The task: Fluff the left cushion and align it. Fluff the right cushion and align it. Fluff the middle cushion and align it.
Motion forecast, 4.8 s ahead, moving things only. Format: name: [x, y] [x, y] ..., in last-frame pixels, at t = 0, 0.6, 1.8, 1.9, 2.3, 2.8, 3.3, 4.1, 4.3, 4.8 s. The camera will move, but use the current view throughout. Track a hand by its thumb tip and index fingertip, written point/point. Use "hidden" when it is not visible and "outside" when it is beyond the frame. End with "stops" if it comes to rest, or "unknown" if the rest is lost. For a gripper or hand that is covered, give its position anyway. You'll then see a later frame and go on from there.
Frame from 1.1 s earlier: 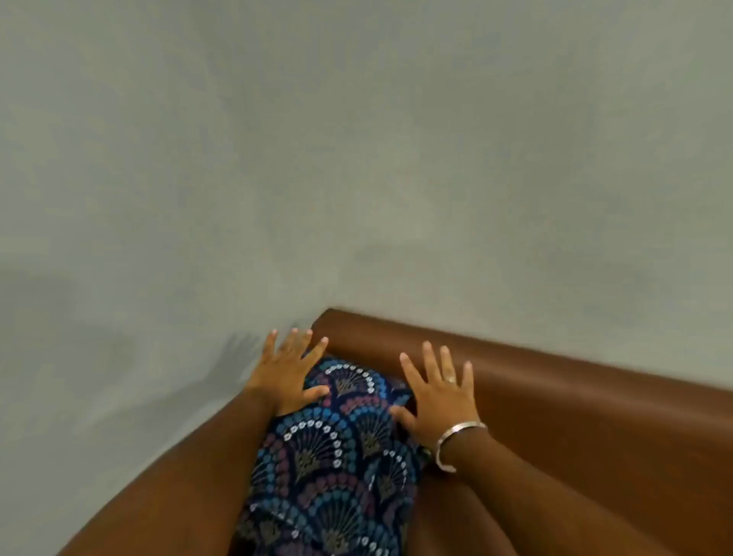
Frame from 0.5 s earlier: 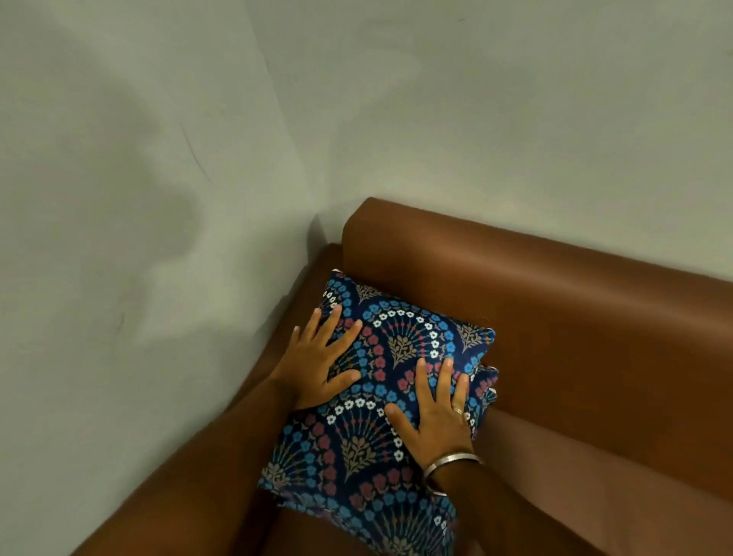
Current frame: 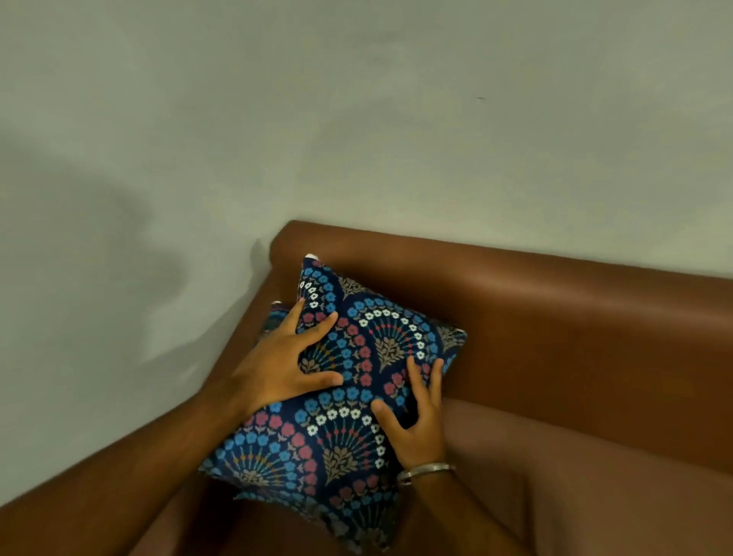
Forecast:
navy floral fan-pattern cushion: [338, 395] outside hidden hidden [732, 549] stops
navy floral fan-pattern cushion: hidden hidden [312, 412] [312, 412] [379, 424] [604, 427] [570, 423] stops
navy floral fan-pattern cushion: hidden hidden hidden hidden hidden [373, 443] [343, 431] [357, 379] [363, 379] [342, 393]
left hand: [341, 380]/[336, 312] outside [294, 392]/[289, 344] [294, 390]/[283, 339] [365, 418]/[337, 349] [572, 460]/[533, 393] [328, 388]/[312, 353] [288, 344]/[253, 326] [277, 330]/[277, 331] [322, 391]/[296, 373]
right hand: [370, 402]/[410, 353] outside [311, 417]/[342, 380] [311, 419]/[348, 378] [407, 443]/[453, 405] [628, 473]/[699, 435] [382, 430]/[412, 404] [354, 377]/[414, 358] [357, 394]/[385, 375] [415, 452]/[439, 415]

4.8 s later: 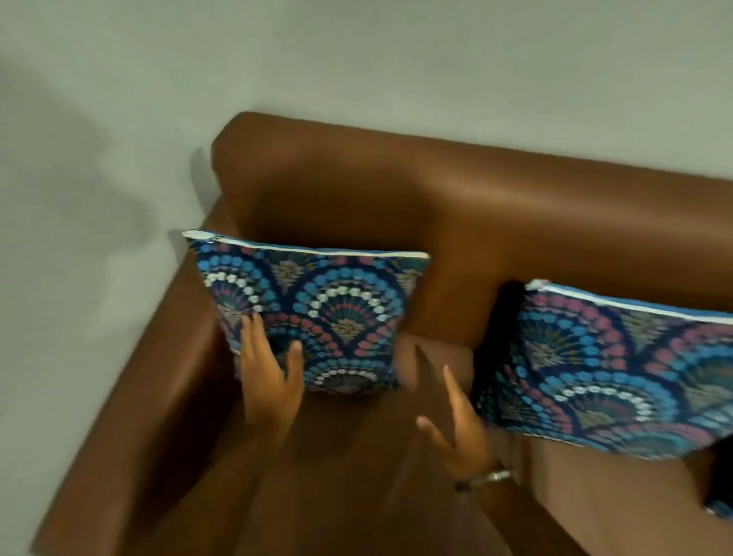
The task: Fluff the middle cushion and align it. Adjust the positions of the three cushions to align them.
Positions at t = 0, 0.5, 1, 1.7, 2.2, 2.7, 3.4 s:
navy floral fan-pattern cushion: [722, 491] outside outside outside outside outside hidden
navy floral fan-pattern cushion: [619, 369] [619, 369] [619, 369] [619, 369] [601, 367] [613, 365] [613, 365]
left hand: [295, 340]/[260, 318] outside outside [653, 471]/[626, 439] [552, 357]/[532, 329] [372, 353]/[331, 340] [251, 268]/[214, 256]
right hand: [416, 411]/[443, 364] outside outside outside [722, 394]/[717, 370] [477, 439]/[504, 383] [369, 312]/[411, 294]

